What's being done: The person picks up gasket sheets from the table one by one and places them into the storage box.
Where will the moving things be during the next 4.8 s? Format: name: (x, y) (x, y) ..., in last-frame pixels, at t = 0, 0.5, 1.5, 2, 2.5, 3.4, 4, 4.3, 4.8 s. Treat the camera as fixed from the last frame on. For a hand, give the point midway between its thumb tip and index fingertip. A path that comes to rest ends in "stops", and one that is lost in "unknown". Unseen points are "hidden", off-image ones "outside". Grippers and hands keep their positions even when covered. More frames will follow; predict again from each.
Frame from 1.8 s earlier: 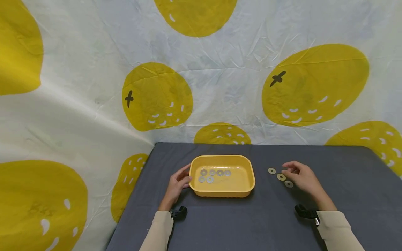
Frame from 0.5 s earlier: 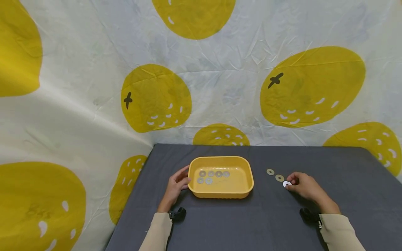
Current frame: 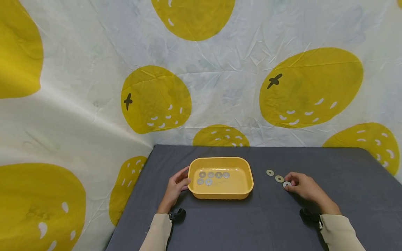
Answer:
silver metal washer: (287, 185) (286, 180) (281, 176) (281, 175) (277, 176) (270, 173) (262, 170) (256, 168) (242, 168)
right hand: (289, 186) (289, 183) (283, 178) (282, 177) (280, 177) (273, 175) (265, 171) (259, 170) (245, 169)

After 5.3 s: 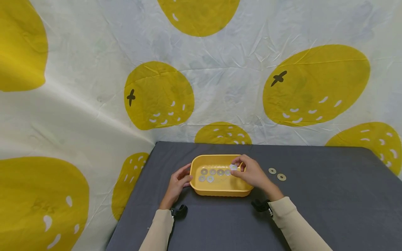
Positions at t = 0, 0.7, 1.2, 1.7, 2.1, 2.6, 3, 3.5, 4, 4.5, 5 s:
silver metal washer: (233, 167) (222, 170) (218, 171) (217, 173) (217, 175) (217, 176) (218, 179) stops
right hand: (236, 170) (224, 173) (221, 174) (220, 176) (220, 178) (220, 179) (221, 173) (239, 158) (277, 162) (287, 174) (286, 177)

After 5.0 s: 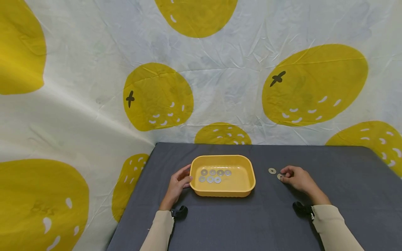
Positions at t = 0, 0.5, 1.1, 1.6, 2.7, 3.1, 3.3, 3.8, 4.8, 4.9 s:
silver metal washer: (281, 176) (281, 176) (282, 175) (280, 175) (269, 170) (267, 168) (266, 166) (261, 164) (238, 163) (236, 164)
right hand: (286, 177) (286, 177) (283, 176) (282, 175) (272, 173) (270, 170) (269, 168) (264, 164) (241, 165) (239, 166)

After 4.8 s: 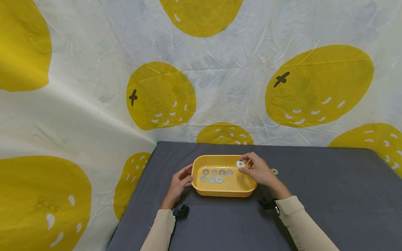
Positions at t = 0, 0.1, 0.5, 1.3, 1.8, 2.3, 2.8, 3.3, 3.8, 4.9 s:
silver metal washer: (241, 164) (238, 165) (229, 168) (217, 173) (211, 176) (205, 179) stops
right hand: (244, 166) (241, 167) (232, 171) (219, 175) (213, 179) (207, 182) (206, 185) (207, 185) (208, 181) (274, 163)

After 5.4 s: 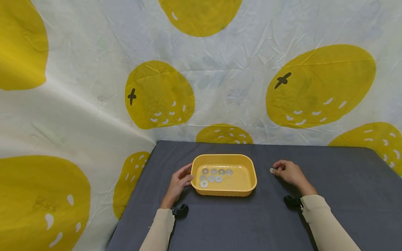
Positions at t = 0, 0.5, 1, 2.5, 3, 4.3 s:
silver metal washer: (273, 170) (274, 172) (274, 172) (258, 157) (246, 159) (226, 168)
right hand: (278, 171) (280, 173) (280, 173) (261, 160) (249, 162) (229, 171)

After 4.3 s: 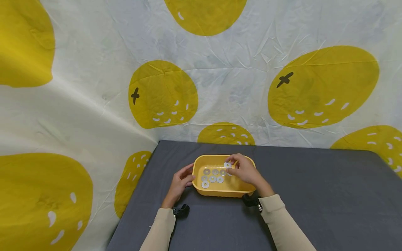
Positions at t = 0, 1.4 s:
silver metal washer: (227, 165) (214, 183)
right hand: (230, 167) (216, 185)

